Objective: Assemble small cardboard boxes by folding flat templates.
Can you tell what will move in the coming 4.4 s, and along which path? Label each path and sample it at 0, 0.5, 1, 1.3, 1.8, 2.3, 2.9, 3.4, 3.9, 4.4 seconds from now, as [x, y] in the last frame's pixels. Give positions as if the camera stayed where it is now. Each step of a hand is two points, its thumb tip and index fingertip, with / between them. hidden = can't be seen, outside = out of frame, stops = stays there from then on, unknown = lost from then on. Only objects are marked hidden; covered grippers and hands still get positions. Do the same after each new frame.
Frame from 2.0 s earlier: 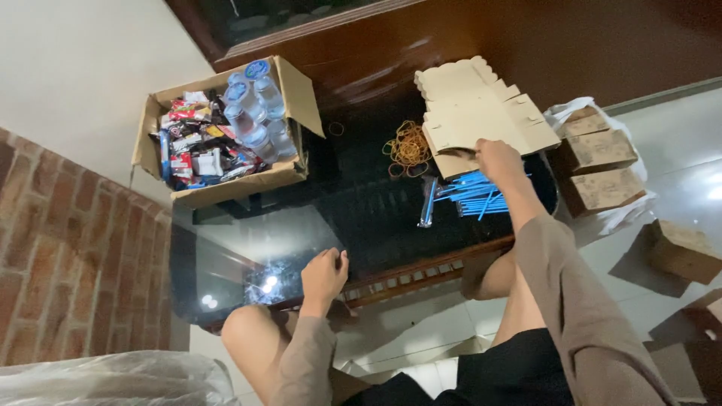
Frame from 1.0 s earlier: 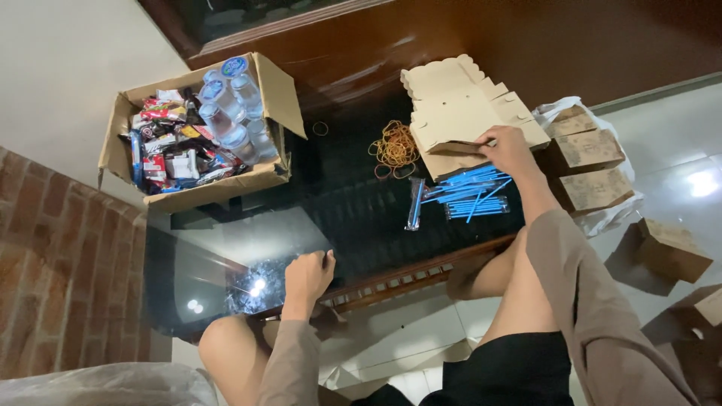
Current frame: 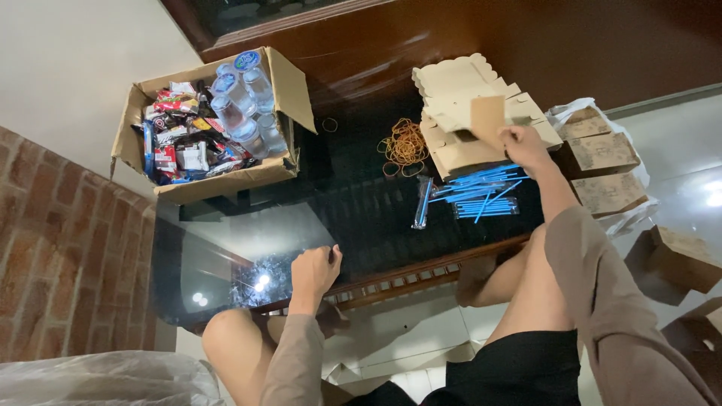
flat cardboard box template: [474, 111] [473, 111] [476, 114] [477, 114] [461, 111] [426, 109] [368, 195] [357, 206] [353, 209] [353, 210]
left hand: [333, 247]/[326, 270] [348, 246]/[342, 252] [459, 201]/[453, 177] [463, 183]/[454, 155] [458, 183]/[444, 163] [439, 164]/[438, 150] [340, 231]/[339, 230] [367, 256]/[360, 229] [378, 269]/[356, 234] [376, 269]/[354, 235]
right hand: [499, 135]/[494, 136] [487, 136]/[491, 139] [467, 146]/[462, 144] [468, 141]/[466, 145] [487, 130]/[484, 130] [449, 160]/[448, 144] [383, 258]/[360, 233] [364, 275]/[361, 237] [386, 234]/[381, 206] [430, 210]/[427, 206]

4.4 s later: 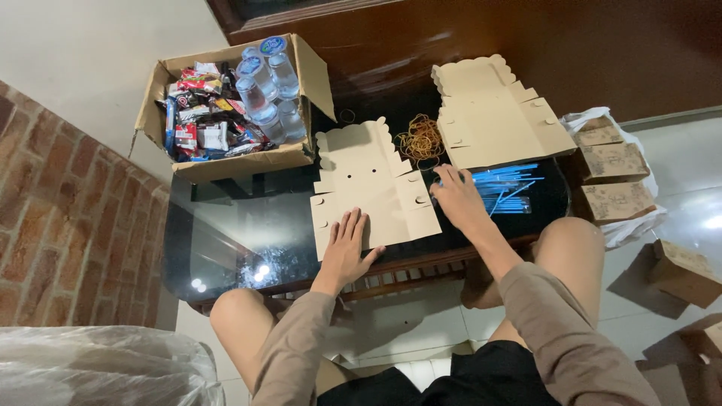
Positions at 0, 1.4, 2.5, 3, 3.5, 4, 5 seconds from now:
left hand: [385, 250]/[366, 216] [377, 243]/[380, 225] [349, 234]/[354, 235] [335, 234]/[326, 216] [357, 244]/[364, 229] [390, 256]/[393, 232] [351, 234]/[343, 220]
right hand: [440, 198]/[438, 194] [393, 245]/[382, 217] [409, 227]/[403, 229] [407, 221]/[404, 195] [369, 249]/[379, 220] [393, 229]/[411, 204] [398, 229]/[408, 200]

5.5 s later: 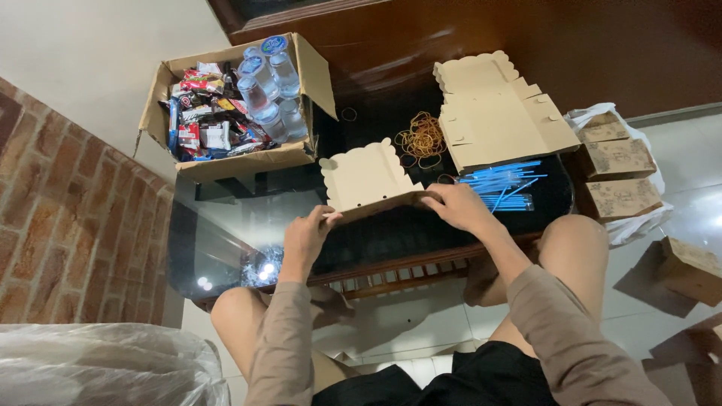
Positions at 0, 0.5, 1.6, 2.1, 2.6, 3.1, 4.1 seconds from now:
flat cardboard box template: [370, 186] [378, 194] [374, 196] [353, 211] [374, 202] [372, 204] [375, 193]
left hand: [336, 219]/[331, 214] [328, 222]/[316, 203] [347, 232]/[354, 210] [378, 235]/[382, 211] [356, 228]/[346, 206] [353, 241]/[331, 198] [342, 242]/[347, 234]
right hand: [427, 200]/[426, 203] [426, 196]/[439, 177] [413, 212]/[416, 189] [390, 230]/[390, 207] [411, 218]/[416, 191] [413, 231]/[409, 183] [431, 223]/[426, 215]

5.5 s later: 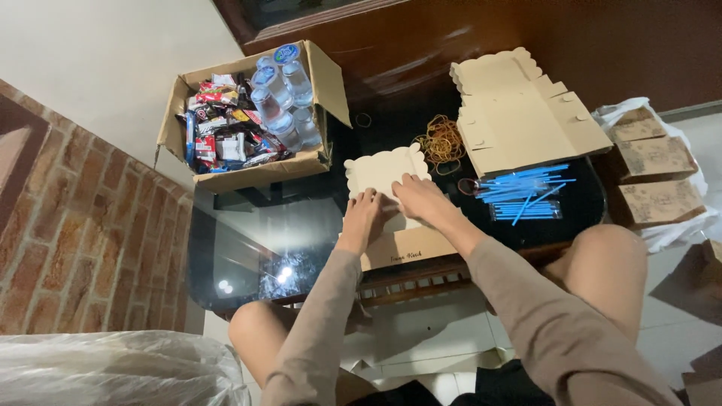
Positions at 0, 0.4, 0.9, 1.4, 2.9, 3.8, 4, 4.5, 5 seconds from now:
left hand: [388, 216]/[380, 200] [376, 203]/[372, 175] [372, 182]/[382, 152] [364, 204]/[377, 172] [364, 224]/[361, 160] [351, 199]/[361, 142] [363, 198]/[361, 148] [357, 238]/[372, 201] [388, 239]/[382, 215]
right hand: [402, 207]/[401, 197] [396, 186]/[385, 165] [410, 199]/[385, 153] [391, 209]/[405, 167] [391, 214]/[391, 160] [396, 206]/[377, 144] [397, 179]/[378, 153] [407, 213]/[404, 195] [406, 225]/[404, 208]

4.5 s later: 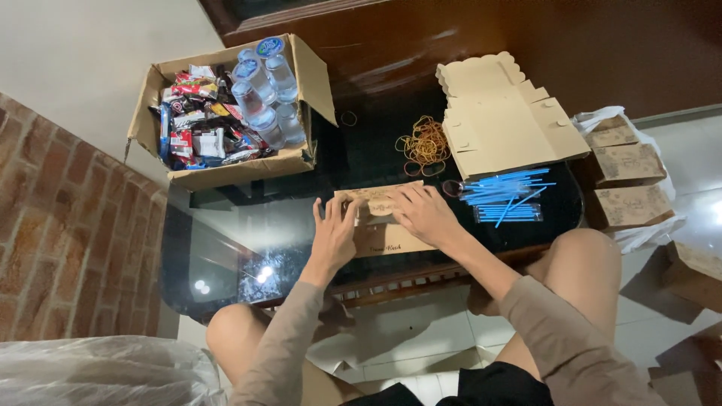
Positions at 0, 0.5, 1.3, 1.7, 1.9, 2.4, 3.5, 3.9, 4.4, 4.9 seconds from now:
flat cardboard box template: [381, 219] [385, 225] [387, 227] [385, 233] [383, 233] [388, 234] [390, 235] [388, 234] [385, 216] [384, 210]
left hand: [344, 239]/[360, 202] [376, 240]/[371, 216] [373, 240]/[370, 235] [374, 242]/[371, 219] [380, 250]/[371, 213] [381, 258]/[359, 211] [355, 227]/[334, 195] [359, 223]/[330, 192] [366, 232]/[330, 193] [370, 259]/[373, 244]
right hand: [395, 214]/[392, 196] [395, 226]/[393, 209] [394, 217]/[396, 196] [396, 231]/[394, 206] [383, 245]/[380, 216] [394, 257]/[402, 201] [432, 206]/[425, 174] [416, 203]/[430, 206] [403, 213]/[411, 192] [402, 246]/[415, 227]

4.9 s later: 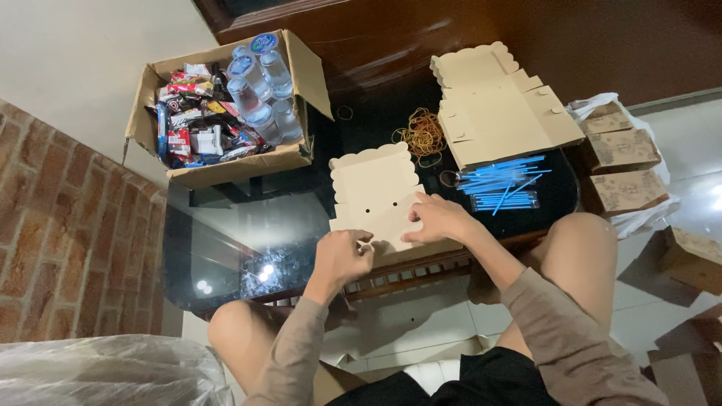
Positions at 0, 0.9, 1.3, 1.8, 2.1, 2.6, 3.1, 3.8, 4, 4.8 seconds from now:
flat cardboard box template: [381, 205] [359, 195] [360, 196] [360, 193] [360, 193] [359, 193] [360, 192] [363, 195] [360, 194] [352, 193]
left hand: [369, 254]/[371, 240] [391, 243]/[380, 220] [390, 240]/[380, 214] [384, 231]/[375, 207] [386, 238]/[382, 214] [385, 239]/[384, 216] [386, 238]/[383, 215] [386, 243]/[383, 219] [386, 245]/[380, 216] [385, 243]/[376, 211]
right hand: [400, 240]/[412, 222] [394, 203]/[397, 182] [447, 171]/[444, 189] [426, 205]/[409, 218] [390, 273]/[388, 246] [387, 259]/[392, 231] [383, 267]/[396, 234] [413, 235]/[436, 208] [393, 241]/[409, 212] [390, 226]/[387, 201]

